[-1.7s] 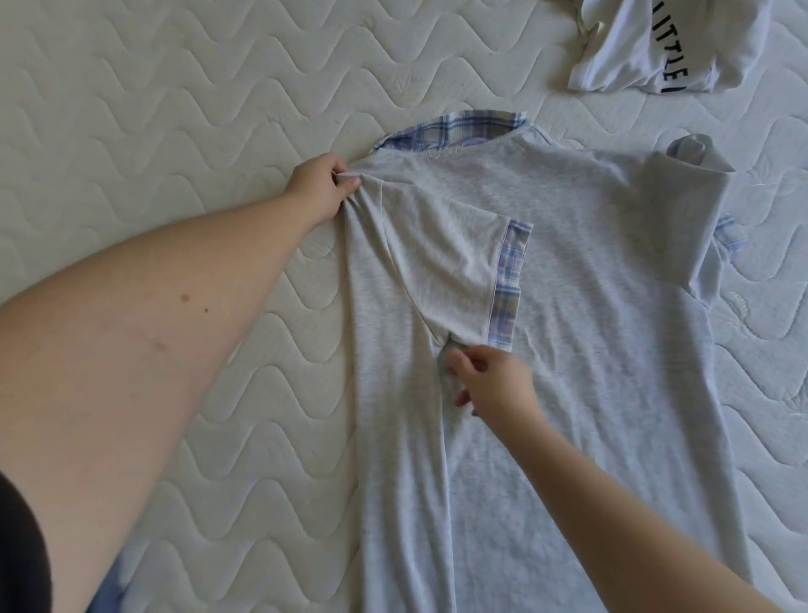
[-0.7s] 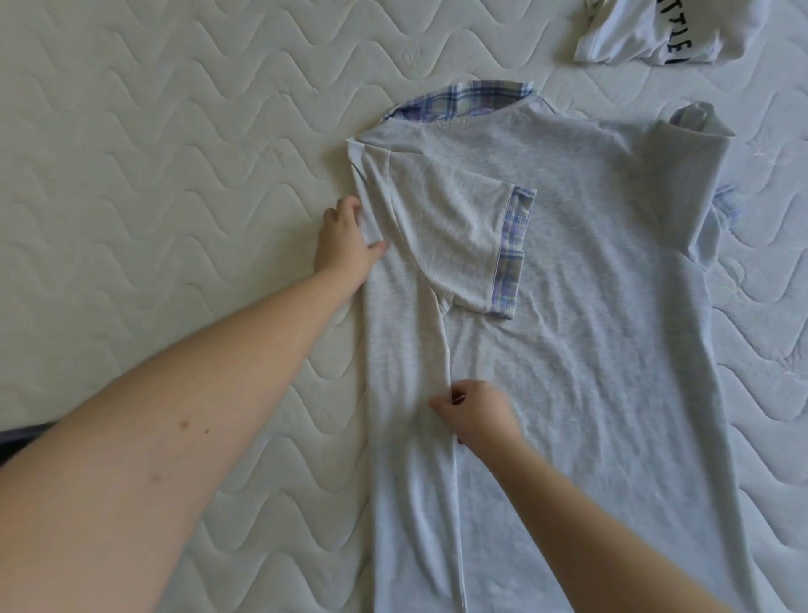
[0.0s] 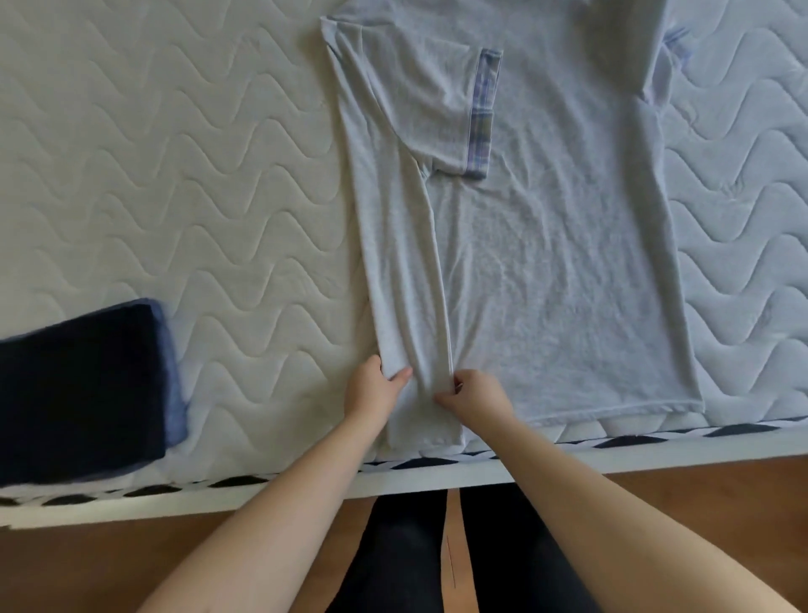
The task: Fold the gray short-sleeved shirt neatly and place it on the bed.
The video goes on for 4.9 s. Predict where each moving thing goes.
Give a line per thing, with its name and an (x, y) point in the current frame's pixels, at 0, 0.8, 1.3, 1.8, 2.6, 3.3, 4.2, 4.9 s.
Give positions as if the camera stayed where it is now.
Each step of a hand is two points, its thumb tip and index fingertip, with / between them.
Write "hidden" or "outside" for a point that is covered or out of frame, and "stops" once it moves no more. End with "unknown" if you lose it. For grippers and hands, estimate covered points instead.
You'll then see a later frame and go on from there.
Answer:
gray short-sleeved shirt with plaid trim: (520, 202) (525, 208) (548, 209) (531, 208) (539, 198) (539, 200) (553, 193) (554, 189)
left hand: (410, 367)/(393, 373) (469, 291)/(463, 294) (660, 79)/(654, 69) outside outside outside outside outside
right hand: (439, 397)/(446, 399) (529, 291)/(538, 285) (657, 217)/(682, 197) (647, 182)/(651, 184) (688, 56)/(692, 47) (749, 58)/(732, 79) (727, 115)/(745, 107) (714, 79)/(715, 66)

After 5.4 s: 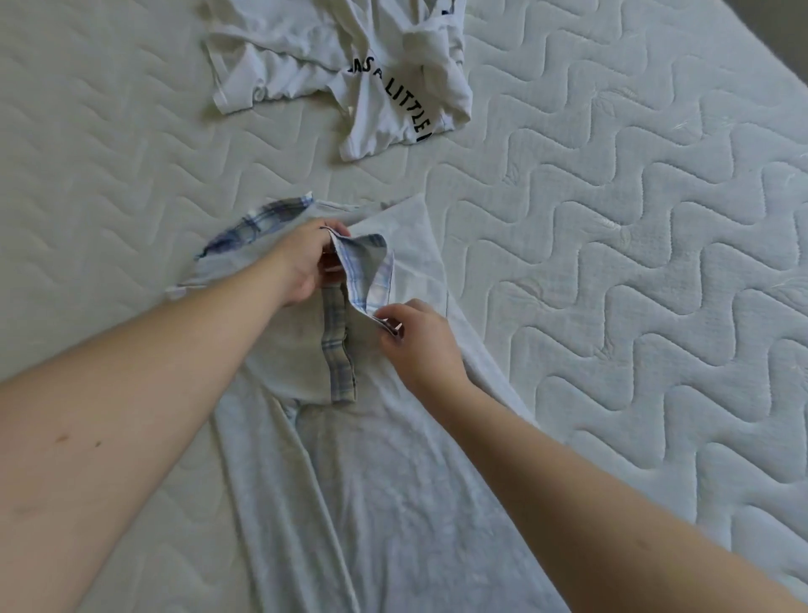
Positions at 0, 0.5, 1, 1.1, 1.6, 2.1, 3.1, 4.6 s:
gray short-sleeved shirt with plaid trim: (379, 423) (363, 428) (365, 431) (366, 431) (370, 425) (361, 431) (360, 464) (365, 476)
left hand: (336, 247)/(347, 239) (300, 269)/(288, 272) (316, 288)/(306, 263) (303, 303)/(292, 270) (315, 282)/(309, 285) (310, 318)/(296, 317) (517, 512)/(509, 507) outside
right hand: (381, 327)/(374, 313) (362, 381)/(356, 363) (363, 387)/(362, 359) (361, 389)/(358, 365) (381, 411)/(383, 379) (411, 448)/(403, 425) outside outside

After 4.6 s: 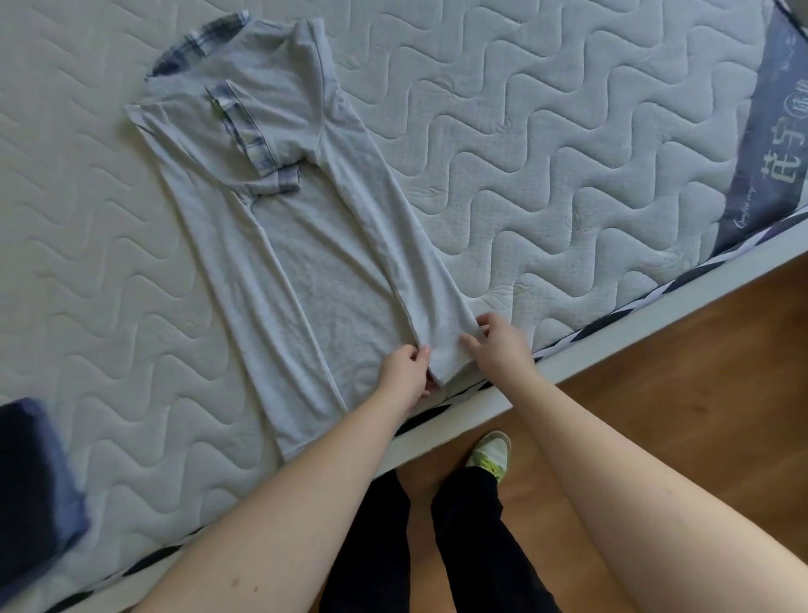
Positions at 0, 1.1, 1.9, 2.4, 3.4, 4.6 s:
left hand: (428, 346)/(427, 362) (382, 262)/(381, 266) (423, 369)/(412, 380) (412, 326)/(405, 326) (373, 222)/(370, 233) (310, 171)/(291, 152)
right hand: (462, 333)/(471, 330) (472, 347)/(486, 354) (478, 345)/(490, 353) (450, 330)/(462, 339) (428, 343)/(435, 348) (459, 346)/(468, 338)

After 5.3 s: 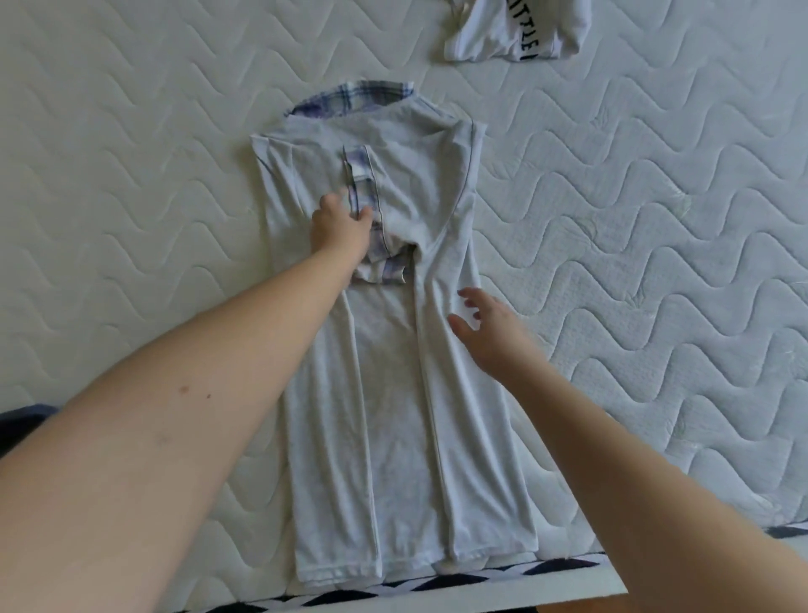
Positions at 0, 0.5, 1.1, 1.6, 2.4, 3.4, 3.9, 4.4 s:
gray short-sleeved shirt with plaid trim: (385, 319) (386, 318) (384, 312) (382, 310) (381, 315) (377, 306) (378, 304) (379, 298)
left hand: (369, 207)/(340, 203) (384, 173)/(365, 191) (336, 192)/(315, 189) (362, 158)/(347, 164) (319, 201)/(307, 191) (413, 108)/(411, 109) (441, 110)/(442, 94) (387, 82)/(391, 80)
right hand: (449, 314)/(458, 291) (428, 272)/(443, 250) (418, 223)/(434, 193) (380, 260)/(371, 236) (370, 280)/(356, 262) (452, 213)/(460, 224) (452, 222)/(463, 236) (456, 218)/(470, 201)

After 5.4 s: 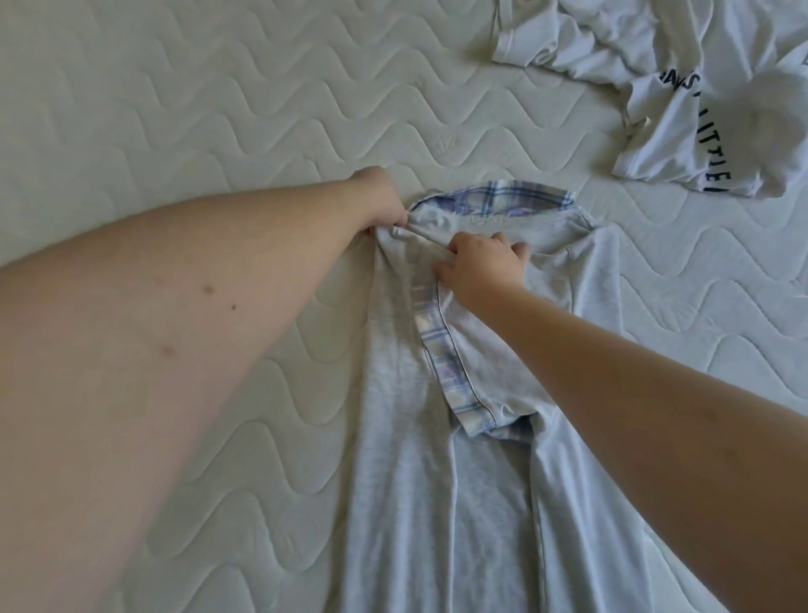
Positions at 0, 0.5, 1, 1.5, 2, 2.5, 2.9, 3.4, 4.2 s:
left hand: (402, 224)/(390, 224) (393, 213)/(385, 221) (467, 210)/(467, 184) (462, 192)/(449, 191) (453, 216)/(443, 207) (444, 190)/(438, 181) (432, 185)/(434, 182) (441, 192)/(434, 186) (416, 186)/(415, 183)
right hand: (442, 258)/(452, 255) (468, 262)/(490, 274) (542, 222)/(545, 180) (544, 190)/(547, 199) (544, 189)/(558, 196) (570, 188)/(578, 195) (557, 178)/(540, 175) (551, 208)/(540, 205) (577, 186)/(586, 181)

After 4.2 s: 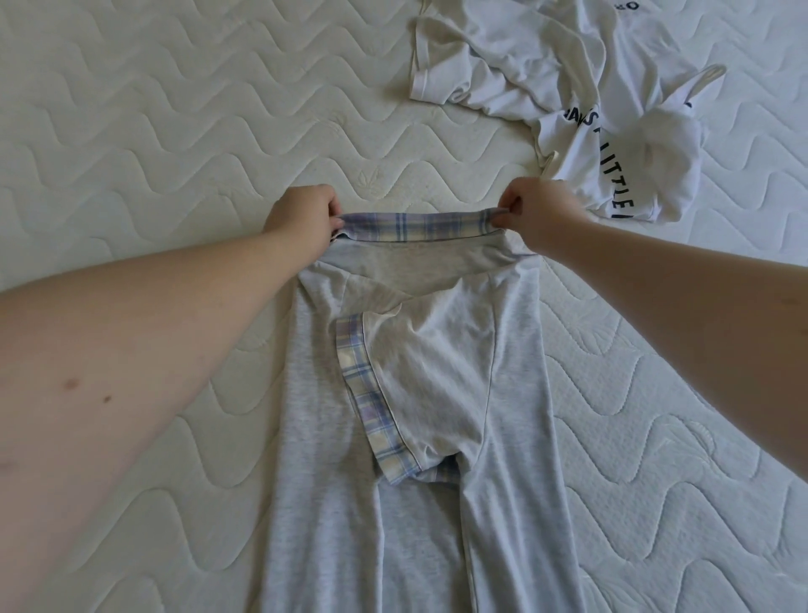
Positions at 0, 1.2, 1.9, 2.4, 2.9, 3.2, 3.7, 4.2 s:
gray short-sleeved shirt with plaid trim: (417, 493) (427, 533) (428, 550) (435, 585) outside outside outside outside
left hand: (336, 220)/(335, 217) (360, 460)/(378, 419) outside outside outside outside outside unknown
right hand: (493, 216)/(502, 211) (465, 560)/(465, 490) outside outside outside outside outside unknown

